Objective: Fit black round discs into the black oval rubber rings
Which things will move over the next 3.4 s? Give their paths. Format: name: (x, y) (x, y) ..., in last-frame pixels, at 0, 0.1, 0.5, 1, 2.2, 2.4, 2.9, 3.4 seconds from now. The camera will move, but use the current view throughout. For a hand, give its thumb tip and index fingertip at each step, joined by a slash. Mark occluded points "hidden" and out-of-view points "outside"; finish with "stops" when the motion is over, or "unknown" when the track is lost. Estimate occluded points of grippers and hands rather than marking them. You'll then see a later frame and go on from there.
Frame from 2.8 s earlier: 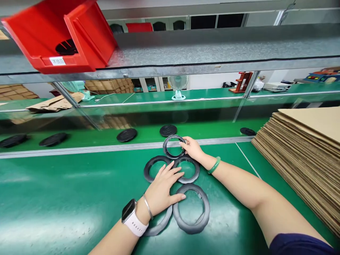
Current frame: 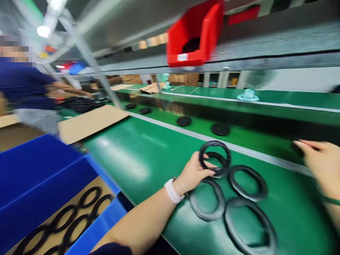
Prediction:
black rubber ring: (215, 158) (217, 158) (223, 168) (223, 169) (223, 169) (224, 171) (223, 170) (228, 173)
black round disc: hidden (282, 143) (220, 167) (215, 171) (214, 172) (214, 173) (215, 173) (228, 172)
left hand: (218, 173)/(208, 160) (218, 174)/(209, 160) (229, 185)/(219, 168) (228, 187)/(218, 169) (227, 186)/(217, 170) (227, 186)/(218, 171) (226, 185)/(217, 169) (227, 194)/(218, 166)

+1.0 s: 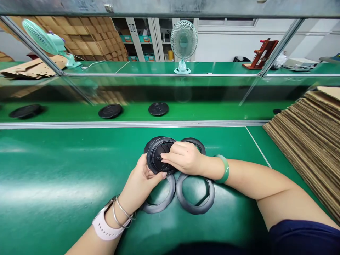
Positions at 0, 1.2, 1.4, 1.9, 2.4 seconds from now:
left hand: (168, 172)/(158, 157) (167, 172)/(157, 159) (167, 172)/(158, 159) (167, 170)/(157, 157) (169, 180)/(157, 154)
right hand: (164, 160)/(163, 157) (164, 161)/(164, 159) (163, 160)/(165, 158) (165, 156)/(160, 151) (170, 148)/(171, 129)

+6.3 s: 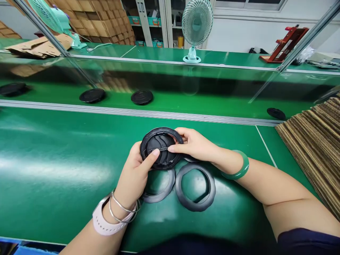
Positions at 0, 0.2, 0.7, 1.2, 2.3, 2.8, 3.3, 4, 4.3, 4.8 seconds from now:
black rubber ring: (162, 148) (164, 150) (163, 149) (164, 149) (200, 98) (197, 101) stops
black round disc: (162, 149) (164, 150) (163, 150) (164, 150) (200, 98) (198, 100) stops
black rubber ring: (159, 140) (159, 140) (159, 140) (159, 140) (159, 140) (159, 140) (151, 127) (161, 132) (162, 136) (165, 140)
black round disc: (276, 113) (276, 113) (276, 113) (276, 113) (276, 113) (276, 113) (253, 106) (230, 100) (169, 130) (166, 140)
left hand: (157, 149)/(155, 143) (159, 150)/(157, 144) (161, 150)/(156, 144) (164, 153)/(157, 147) (160, 152)/(147, 136) (146, 144)/(147, 135) (151, 135)/(150, 137) (162, 147)/(153, 139) (166, 153)/(157, 141) (169, 155)/(160, 144)
right hand: (169, 150)/(168, 140) (169, 145)/(170, 141) (165, 146)/(169, 139) (168, 141)/(169, 139) (199, 111)/(200, 99) (202, 112)/(204, 104) (258, 107)/(261, 102) (231, 98)/(230, 97) (176, 126)/(172, 125) (170, 143)/(165, 141)

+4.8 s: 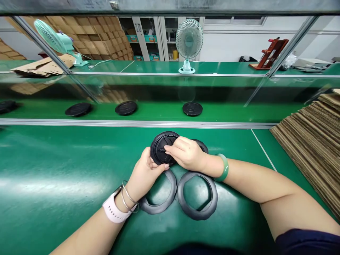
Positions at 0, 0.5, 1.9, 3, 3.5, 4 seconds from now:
black rubber ring: (165, 149) (165, 149) (162, 148) (160, 155) (224, 108) (224, 108)
black round disc: (166, 149) (166, 149) (163, 149) (160, 155) (224, 107) (224, 107)
black rubber ring: (195, 150) (195, 150) (195, 150) (195, 150) (195, 150) (192, 159)
left hand: (170, 163)/(160, 153) (170, 163)/(160, 152) (169, 163)/(157, 151) (161, 154)/(153, 146) (161, 158)/(159, 146) (171, 204)/(162, 170)
right hand: (170, 151)/(165, 150) (170, 151)/(167, 150) (168, 149)/(162, 139) (161, 154)/(165, 141) (210, 112)/(216, 108) (177, 159)/(172, 141)

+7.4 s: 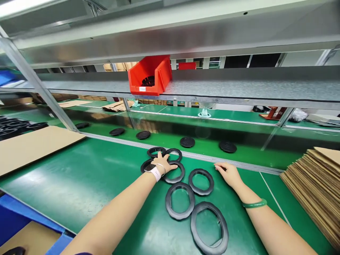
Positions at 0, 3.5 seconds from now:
bunch of black rubber rings: (163, 163) (174, 163)
left hand: (178, 166)/(168, 156) (82, 184)/(79, 178)

